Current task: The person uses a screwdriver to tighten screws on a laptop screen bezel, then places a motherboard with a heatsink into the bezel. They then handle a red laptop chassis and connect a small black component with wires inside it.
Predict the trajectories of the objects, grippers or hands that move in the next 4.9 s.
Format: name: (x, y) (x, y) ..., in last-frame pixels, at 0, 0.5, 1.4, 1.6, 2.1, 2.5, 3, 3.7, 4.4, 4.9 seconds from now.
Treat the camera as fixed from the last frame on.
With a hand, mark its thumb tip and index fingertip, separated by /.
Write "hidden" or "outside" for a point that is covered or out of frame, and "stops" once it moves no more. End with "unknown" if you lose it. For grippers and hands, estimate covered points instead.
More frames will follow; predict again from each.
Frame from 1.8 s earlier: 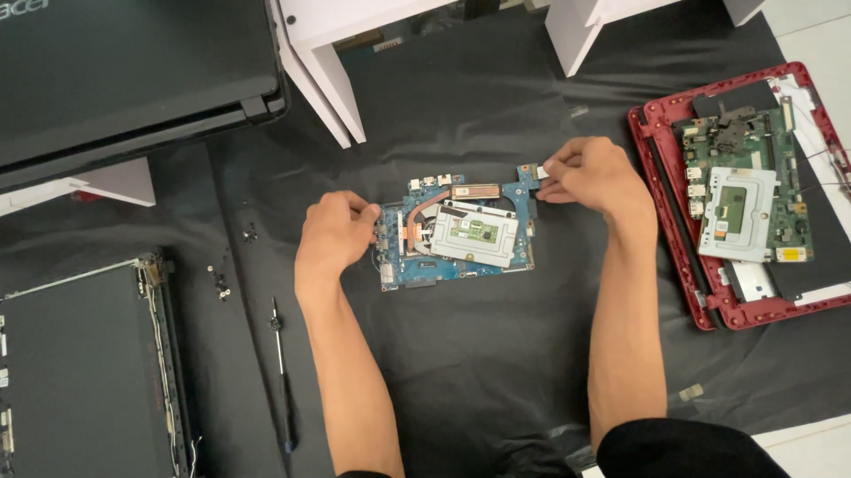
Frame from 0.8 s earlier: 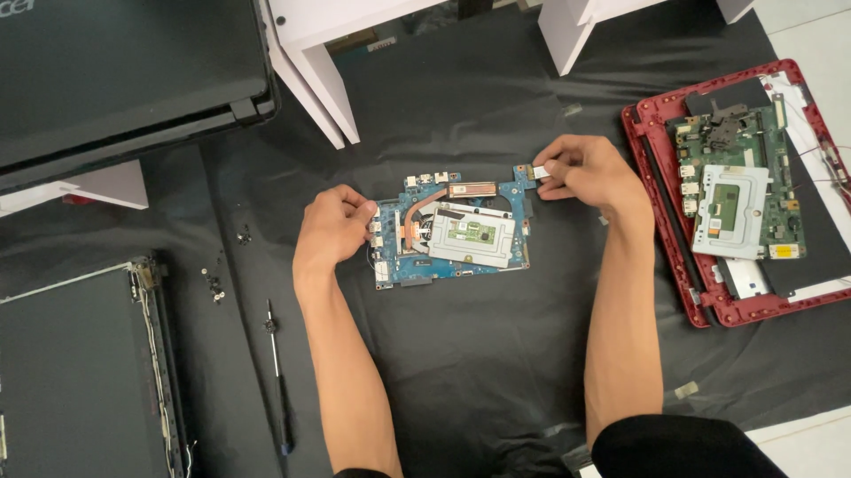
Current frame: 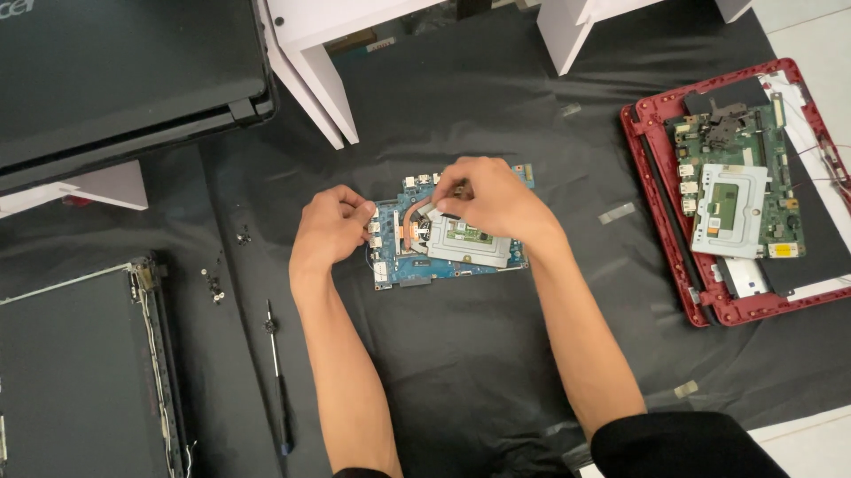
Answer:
blue motherboard with copper heatsink: (449, 235) (450, 232) (299, 304) (218, 363) (117, 389) (122, 393) (122, 393) (121, 403) (134, 412) (133, 401)
small white wireless card: (431, 211) (430, 211) (244, 313) (147, 394) (55, 435) (66, 436) (66, 436) (72, 437) (87, 443) (92, 433)
black laptop screen assembly with hinges: (86, 378) (86, 378) (86, 378) (86, 378) (86, 378) (86, 378) (136, 410) (132, 419) (154, 424) (143, 412)
left hand: (370, 206)/(365, 210) (366, 205)/(364, 211) (175, 358)/(187, 354) (111, 450)/(130, 438) outside outside outside outside outside outside
right hand: (443, 205)/(441, 195) (547, 158)/(538, 160) (316, 229)/(304, 186) (183, 288)/(173, 251) outside/(11, 312) (16, 339)/(8, 307) (106, 284)/(137, 261) (121, 288)/(148, 253) (156, 282)/(184, 255) (117, 278)/(130, 254)

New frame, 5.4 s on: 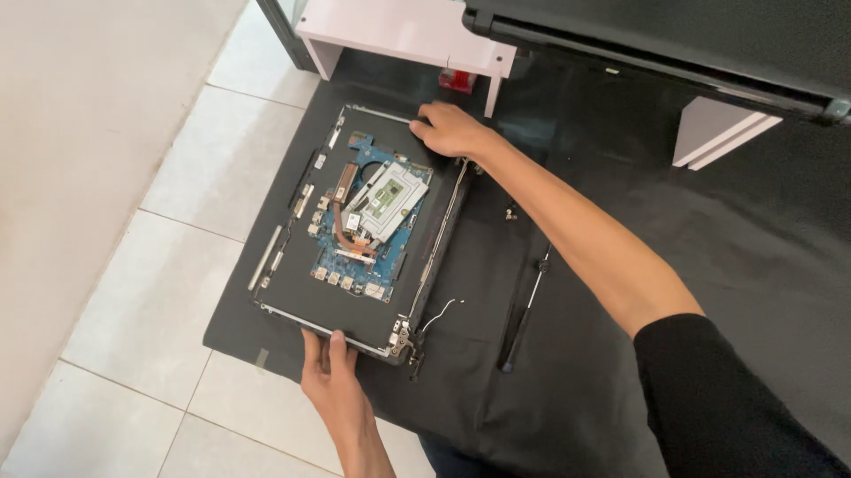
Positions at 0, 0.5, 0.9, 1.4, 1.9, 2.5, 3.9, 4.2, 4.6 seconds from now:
blue motherboard with copper heatsink: (368, 216) (367, 208) (371, 212) (372, 198) (372, 198) (372, 198) hidden hidden hidden
small white wireless card: (352, 222) (351, 213) (353, 218) (359, 202) (359, 202) (359, 202) hidden hidden hidden
black laptop screen assembly with hinges: (364, 232) (362, 221) (360, 226) (366, 210) stops
black-handled screwdriver: (528, 308) (528, 308) (528, 308) (528, 308) (560, 294) (659, 299) (593, 282) stops
left hand: (336, 335)/(310, 320) (345, 333)/(312, 314) (353, 334)/(316, 316) (347, 340)/(281, 333) (564, 326)/(551, 313) (652, 322)/(641, 311) outside outside outside
right hand: (412, 126)/(420, 119) (411, 126)/(420, 116) (406, 127)/(418, 115) (416, 154)/(411, 120) (660, 316)/(666, 285) (675, 356)/(669, 340) outside outside outside

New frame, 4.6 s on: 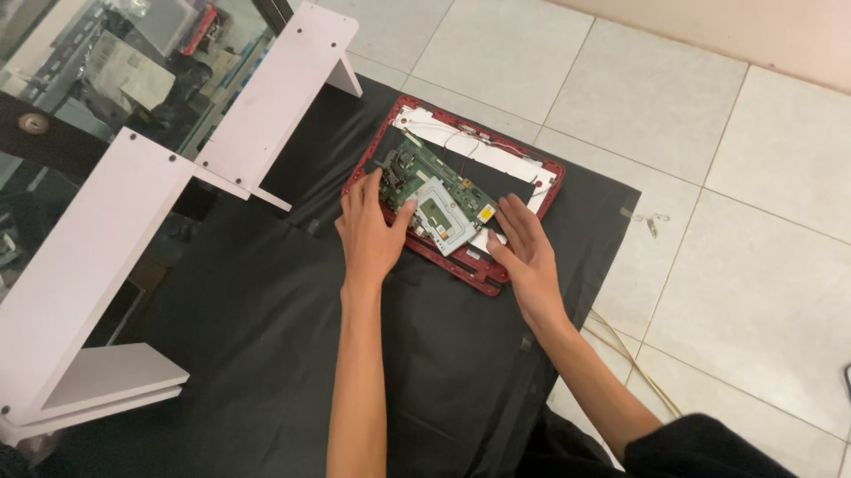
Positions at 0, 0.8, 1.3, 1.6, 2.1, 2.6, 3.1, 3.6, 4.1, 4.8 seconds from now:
green motherboard: (436, 186) (430, 182) (434, 183) (435, 185) (428, 186) (426, 188) (421, 189) (386, 213) (258, 293) (217, 267)
silver touchpad with green circuit: (441, 216) (441, 216) (437, 210) (439, 214) (431, 215) (423, 219) (422, 221) (396, 245) (282, 325) (244, 292)
flat black battery with silver bracket: (499, 189) (499, 189) (499, 189) (499, 189) (499, 215) (495, 219) (493, 221) (462, 239) (342, 310) (297, 285)
left hand: (412, 203)/(377, 169) (407, 180)/(355, 148) (406, 179)/(357, 152) (411, 179)/(368, 150) (406, 174)/(357, 158) (404, 172)/(356, 162) (400, 170)/(356, 164) (357, 194)/(305, 193) (231, 281)/(181, 290) (206, 250)/(170, 259)
right hand: (492, 241)/(509, 198) (532, 243)/(560, 208) (526, 249)/(544, 213) (516, 247)/(531, 210) (529, 229)/(525, 208) (491, 239)/(502, 212) (489, 237)/(494, 209) (463, 263)/(465, 222) (348, 336)/(344, 291) (313, 315)/(322, 272)

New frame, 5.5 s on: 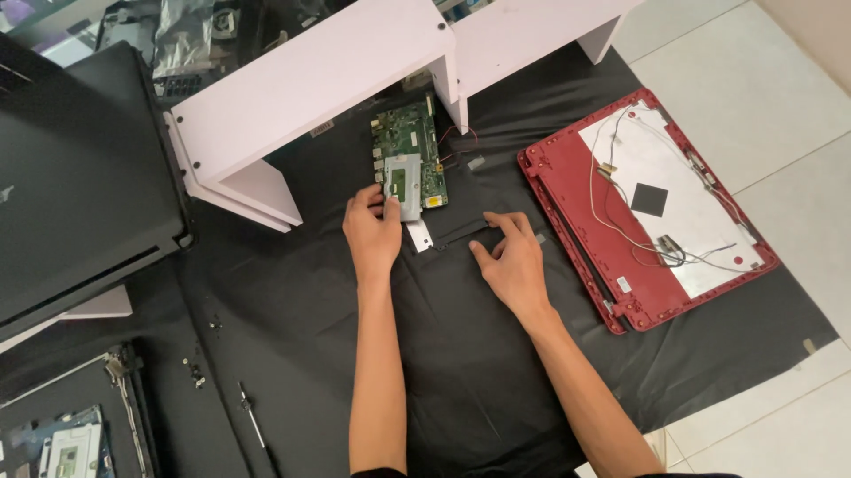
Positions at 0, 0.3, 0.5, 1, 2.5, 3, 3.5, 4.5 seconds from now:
red laptop lid with foil and wires: (650, 210) (650, 210) (650, 210) (650, 210) (650, 210) (650, 210) (650, 210) (622, 212)
left hand: (392, 198)/(378, 187) (394, 203)/(383, 193) (393, 204)/(383, 194) (394, 204)/(385, 192) (390, 207)/(376, 193) (389, 206)/(373, 192) (480, 194)/(476, 188) (546, 138)/(541, 138)
right hand: (474, 247)/(486, 215) (472, 248)/(483, 217) (472, 248)/(484, 215) (471, 247)/(482, 214) (472, 248)/(484, 213) (472, 248)/(483, 213) (599, 246)/(636, 216) (712, 291)/(734, 274)

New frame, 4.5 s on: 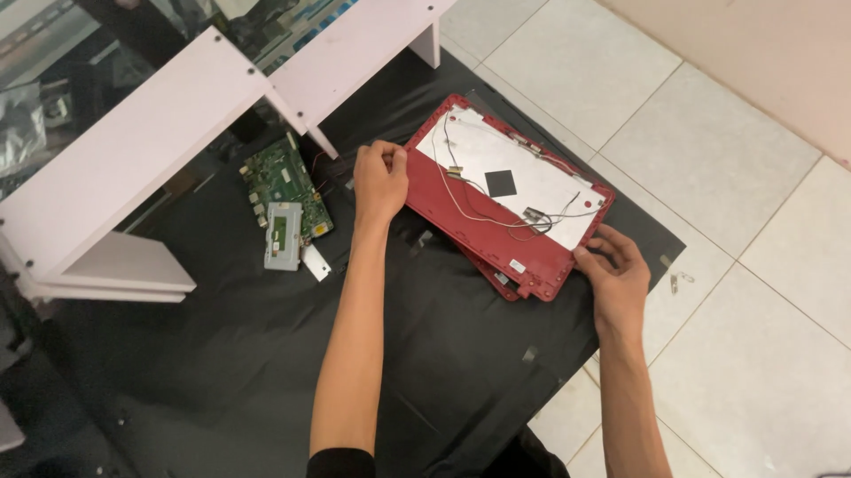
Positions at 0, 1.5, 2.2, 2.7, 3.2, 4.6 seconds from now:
red laptop lid with foil and wires: (503, 197) (253, 426) (242, 436) stops
left hand: (402, 151)/(399, 151) outside (287, 428)/(278, 423) (272, 437)/(263, 442) (281, 436)/(263, 441) (264, 416)/(259, 427)
right hand: (580, 250)/(596, 228) (312, 371)/(291, 339) (296, 417)/(291, 403) (302, 413)/(292, 404) (304, 408)/(291, 401) (296, 411)/(286, 401)

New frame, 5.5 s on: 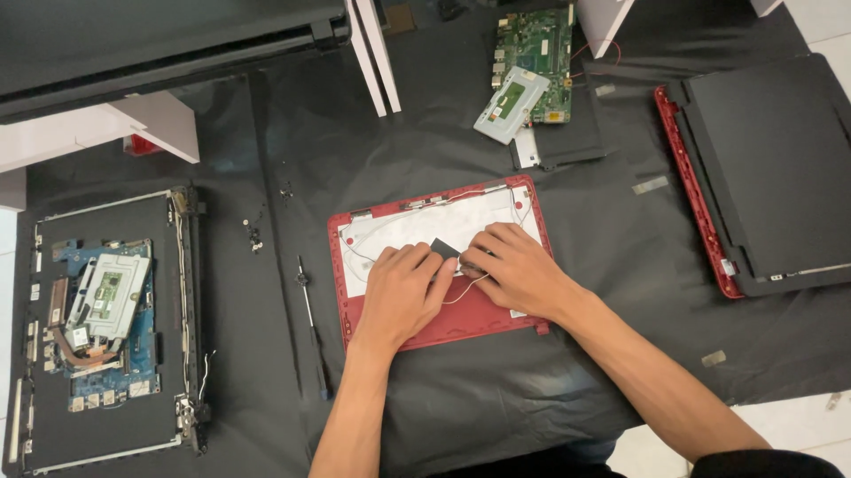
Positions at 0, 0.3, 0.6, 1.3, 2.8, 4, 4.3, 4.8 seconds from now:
left hand: (452, 264)/(435, 273) (452, 263)/(435, 273) (454, 264)/(435, 274) (451, 265)/(436, 275) (449, 263)/(435, 270) (435, 254)/(429, 252) stops

